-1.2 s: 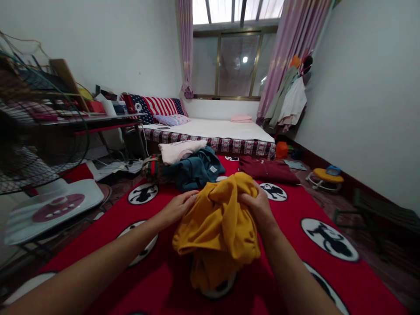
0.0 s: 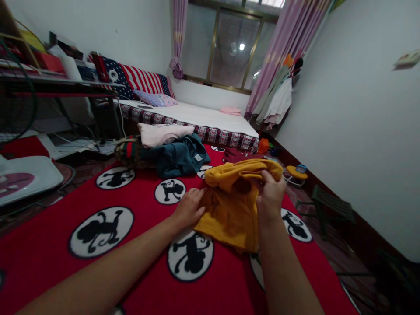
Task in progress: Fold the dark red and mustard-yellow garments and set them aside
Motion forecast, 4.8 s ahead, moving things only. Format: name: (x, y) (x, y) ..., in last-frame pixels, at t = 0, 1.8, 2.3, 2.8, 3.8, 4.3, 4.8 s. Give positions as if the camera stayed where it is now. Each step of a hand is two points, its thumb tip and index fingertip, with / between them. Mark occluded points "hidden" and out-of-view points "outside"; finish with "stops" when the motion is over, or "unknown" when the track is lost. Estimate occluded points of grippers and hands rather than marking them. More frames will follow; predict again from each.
mustard-yellow long-sleeved top: (235, 203) hidden (227, 219) (209, 217) (209, 225) (196, 207) (195, 215)
left hand: (206, 206)/(208, 190) (221, 213)/(217, 185) (182, 165)/(182, 159) (168, 163)/(170, 157) (192, 213)/(190, 210) unknown

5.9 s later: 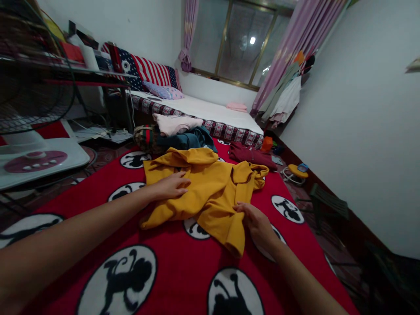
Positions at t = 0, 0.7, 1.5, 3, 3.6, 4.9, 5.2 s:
mustard-yellow long-sleeved top: (205, 192) (211, 227) (214, 225) (218, 210) (219, 191) (222, 193) (220, 206)
left hand: (187, 190)/(190, 183) (151, 250)/(151, 252) (198, 178)/(200, 174) (211, 144)/(212, 147) (199, 190)/(203, 182) (171, 199)/(179, 207) (164, 215)/(175, 227)
right hand: (244, 216)/(236, 211) (274, 243)/(268, 239) (300, 187)/(299, 189) (287, 169)/(281, 163) (256, 209)/(253, 192) (286, 233)/(273, 224) (293, 255)/(275, 252)

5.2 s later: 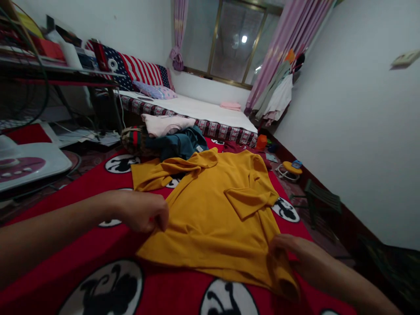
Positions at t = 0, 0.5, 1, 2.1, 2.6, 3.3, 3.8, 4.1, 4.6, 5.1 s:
mustard-yellow long-sleeved top: (213, 210) (223, 210) (221, 210) (216, 197) (215, 201) (215, 201) (218, 202) (218, 203) (219, 201) (219, 199)
left hand: (152, 224)/(165, 236) (219, 194)/(217, 183) (218, 194)/(217, 182) (204, 153)/(204, 145) (214, 167)/(213, 158) (202, 182)/(201, 172) stops
right hand: (290, 258)/(272, 256) (247, 199)/(245, 199) (245, 188)/(245, 186) (221, 189)/(219, 183) (221, 188)/(220, 182) (242, 192)/(244, 184) (261, 173)/(268, 169) (268, 174)/(269, 174) (274, 180)/(274, 178) (278, 238)/(264, 236)

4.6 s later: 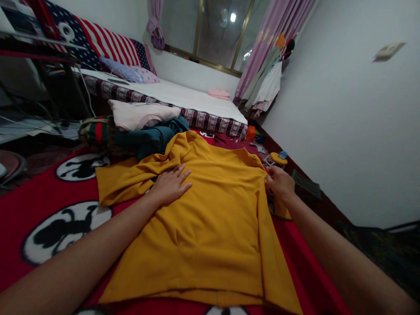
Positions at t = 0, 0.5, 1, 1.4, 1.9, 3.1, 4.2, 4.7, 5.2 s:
mustard-yellow long-sleeved top: (210, 208) (210, 211) (213, 213) (213, 213) (215, 219) hidden (230, 230) (237, 228) (233, 220)
left hand: (191, 184)/(189, 171) (190, 184)/(189, 171) (191, 184)/(189, 171) (192, 185)/(195, 177) (200, 264)/(201, 262) unknown
right hand: (268, 177)/(267, 175) (275, 244)/(261, 243) (301, 235)/(292, 237) (271, 230)/(267, 219) (280, 242)/(273, 239) (202, 225)/(197, 226) (168, 276)/(166, 246) (234, 206)/(225, 200) (225, 180)/(224, 173)

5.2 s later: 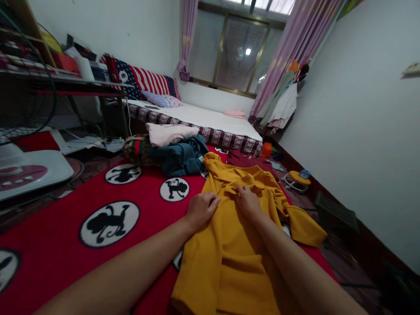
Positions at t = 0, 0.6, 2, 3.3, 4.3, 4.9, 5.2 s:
mustard-yellow long-sleeved top: (241, 229) (242, 224) (236, 221) (246, 232) (247, 231) (248, 238) (249, 238)
left hand: (221, 198)/(217, 205) (220, 199)/(219, 205) (214, 193)/(215, 200) (219, 198)/(220, 194) (230, 226)/(231, 214) (221, 208)/(222, 208) (219, 216)/(214, 212)
right hand: (237, 194)/(236, 187) (250, 172)/(246, 169) (231, 165)/(231, 163) (224, 262)/(219, 241) (246, 177)/(243, 173) (250, 219)/(242, 210) (250, 243)/(233, 239)

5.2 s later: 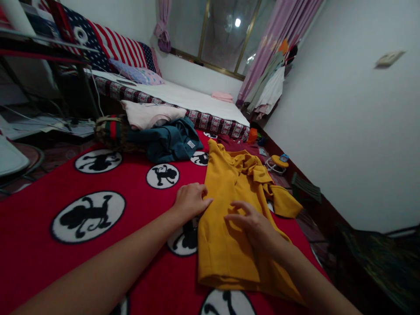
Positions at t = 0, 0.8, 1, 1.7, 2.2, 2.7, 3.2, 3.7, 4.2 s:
mustard-yellow long-sleeved top: (240, 217) (238, 217) (236, 215) (233, 209) (234, 204) (233, 204) (235, 207) (236, 210) (239, 209)
left hand: (211, 199)/(206, 196) (219, 204)/(217, 199) (213, 207)/(212, 203) (220, 182)/(219, 168) (221, 184)/(217, 166) (222, 184)/(217, 170) (224, 183)/(218, 171) (224, 184)/(218, 171) (224, 184)/(222, 172)
right hand: (241, 221)/(225, 219) (238, 208)/(229, 200) (231, 210)/(228, 195) (237, 157)/(231, 154) (233, 150)/(233, 149) (218, 150)/(217, 150) (229, 151)/(224, 150) (254, 159)/(260, 161) (256, 159)/(257, 172)

